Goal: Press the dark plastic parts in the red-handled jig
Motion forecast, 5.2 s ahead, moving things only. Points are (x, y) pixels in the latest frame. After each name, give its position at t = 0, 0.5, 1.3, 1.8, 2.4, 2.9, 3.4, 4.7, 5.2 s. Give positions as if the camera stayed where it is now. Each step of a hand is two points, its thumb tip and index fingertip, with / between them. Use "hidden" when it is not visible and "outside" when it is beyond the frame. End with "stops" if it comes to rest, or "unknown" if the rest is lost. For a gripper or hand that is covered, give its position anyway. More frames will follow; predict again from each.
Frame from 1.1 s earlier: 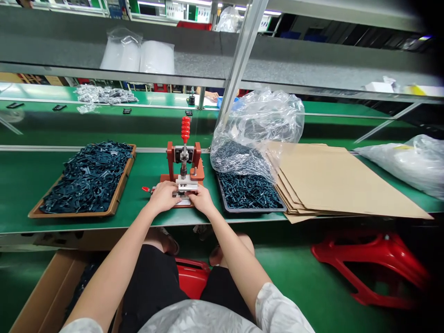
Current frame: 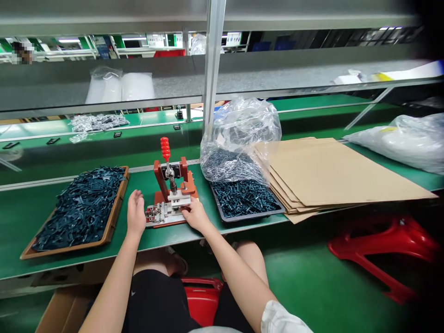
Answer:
large red ribbed press handle: (165, 148) (165, 148) (166, 176) (167, 172) (166, 149) stops
small red-tipped clamp lever: hidden hidden hidden hidden (155, 211) (142, 215) (139, 211) stops
dark plastic part: hidden hidden hidden hidden (179, 212) (165, 242) (149, 280) hidden hidden
dark plastic part: hidden hidden hidden hidden hidden hidden hidden (80, 237) (137, 239)
left hand: (148, 200)/(145, 190) (165, 202)/(160, 189) (176, 184)/(175, 173) (169, 168)/(175, 163) (159, 211)/(158, 205) (146, 215)/(140, 207) (140, 276)/(148, 272) (92, 230)/(85, 233) (136, 237)/(136, 231)
right hand: (181, 209)/(175, 206) (186, 207)/(181, 200) (186, 208)/(178, 203) (186, 207)/(179, 205) (183, 212)/(186, 214) (185, 208)/(183, 206) (166, 274)/(158, 267) (223, 204)/(216, 205) (234, 196)/(234, 193)

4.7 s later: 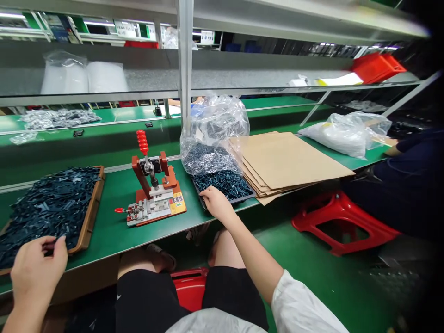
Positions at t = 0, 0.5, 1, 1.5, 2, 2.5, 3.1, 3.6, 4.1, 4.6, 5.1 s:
large red ribbed press handle: (142, 142) (142, 142) (142, 142) (142, 142) (142, 142) (142, 142) (142, 142) (142, 142) (142, 142) (142, 142) (147, 158)
dark plastic part: (50, 246) (120, 239) (136, 232) (144, 202) (158, 204) (160, 204) hidden hidden hidden hidden hidden
thin dark plastic insert: hidden (215, 186) (177, 205) (177, 200) (177, 200) (177, 201) (172, 201) hidden hidden hidden hidden
left hand: (65, 237)/(56, 242) (118, 236)/(118, 231) (138, 232)/(137, 230) (149, 202)/(148, 199) (158, 201)/(159, 201) (158, 203)/(160, 199) (160, 210)/(160, 205) (160, 211)/(161, 207) (154, 210)/(155, 203) (145, 195)/(141, 185) (160, 161)/(151, 145)
right hand: (205, 195)/(198, 196) (214, 186)/(214, 183) (178, 209)/(176, 209) (178, 202)/(176, 200) (179, 202)/(175, 202) (179, 202)/(176, 202) (172, 202)/(170, 203) (165, 204)/(160, 202) (165, 204)/(158, 201) (167, 200)/(163, 199) (168, 203)/(162, 199)

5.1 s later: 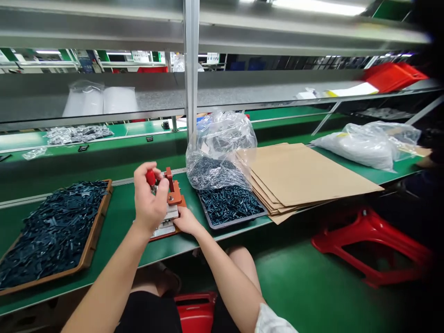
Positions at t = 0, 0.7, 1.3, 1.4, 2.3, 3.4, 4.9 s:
large red ribbed press handle: (151, 177) (148, 163) stops
left hand: (164, 180)/(155, 164) (145, 180)/(136, 164) (122, 215)/(135, 213) (123, 216)/(135, 214) (126, 217)/(134, 215) outside unknown
right hand: (173, 219)/(166, 214) (173, 218)/(168, 216) (170, 220)/(166, 213) (170, 218)/(166, 211) (169, 216)/(163, 212) (196, 234)/(191, 229) (214, 208)/(211, 204)

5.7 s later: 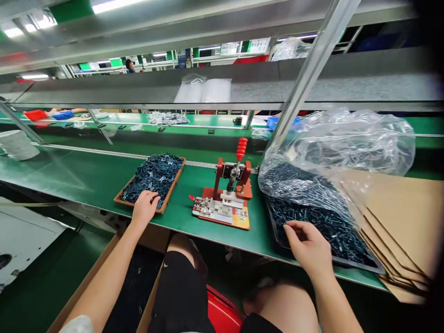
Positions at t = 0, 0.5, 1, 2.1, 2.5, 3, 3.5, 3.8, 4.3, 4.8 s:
dark plastic part: hidden (152, 191) (175, 200) (223, 205) (223, 208) (223, 209) hidden hidden hidden hidden
thin dark plastic insert: (286, 225) (292, 226) (255, 224) (252, 220) (243, 214) (235, 212) hidden hidden hidden hidden
left hand: (160, 195)/(160, 194) (155, 191)/(155, 189) (177, 199)/(174, 198) (224, 206)/(225, 203) (225, 214)/(223, 210) stops
right hand: (287, 226)/(288, 226) (291, 226)/(292, 225) (258, 224)/(253, 225) (250, 222)/(248, 214) (247, 215)/(242, 214) (237, 211)/(235, 210) (234, 212)/(230, 207) (233, 210)/(228, 204) (231, 209)/(226, 205) (232, 210)/(226, 207)

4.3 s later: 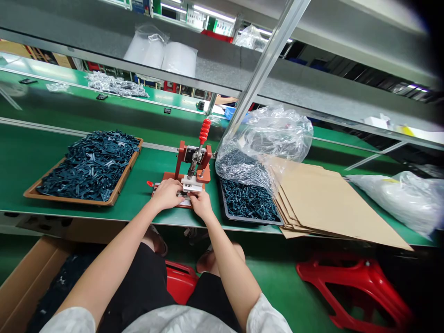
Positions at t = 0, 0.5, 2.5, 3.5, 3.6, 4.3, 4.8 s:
large red ribbed press handle: (205, 131) (205, 131) (198, 153) (199, 156) (201, 151) (204, 130) (204, 130)
small red-tipped clamp lever: (150, 183) (150, 183) hidden hidden hidden (163, 185) (150, 184)
left hand: (184, 198)/(183, 195) (184, 197)/(183, 194) (211, 167)/(206, 151) (206, 162)/(205, 156) (207, 153)/(205, 150) (169, 186)/(166, 179) (155, 194)/(146, 185)

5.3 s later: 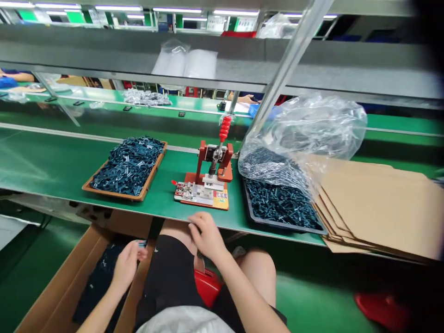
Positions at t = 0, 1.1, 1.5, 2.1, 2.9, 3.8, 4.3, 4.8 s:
dark plastic part: hidden hidden (122, 180) (184, 204) (192, 209) (202, 188) stops
thin dark plastic insert: hidden hidden hidden hidden (268, 205) (224, 203) (219, 195) (211, 192)
left hand: (140, 243)/(144, 246) (133, 187)/(130, 185) (126, 179)/(127, 182) (183, 202)/(181, 200) (191, 206)/(189, 207) (203, 188)/(203, 191) unknown
right hand: (192, 224)/(185, 219) (204, 202)/(206, 191) (205, 202)/(206, 190) (213, 209)/(214, 198) (269, 204)/(266, 205) (227, 204)/(222, 202) (221, 198)/(218, 196) (210, 192)/(206, 189)

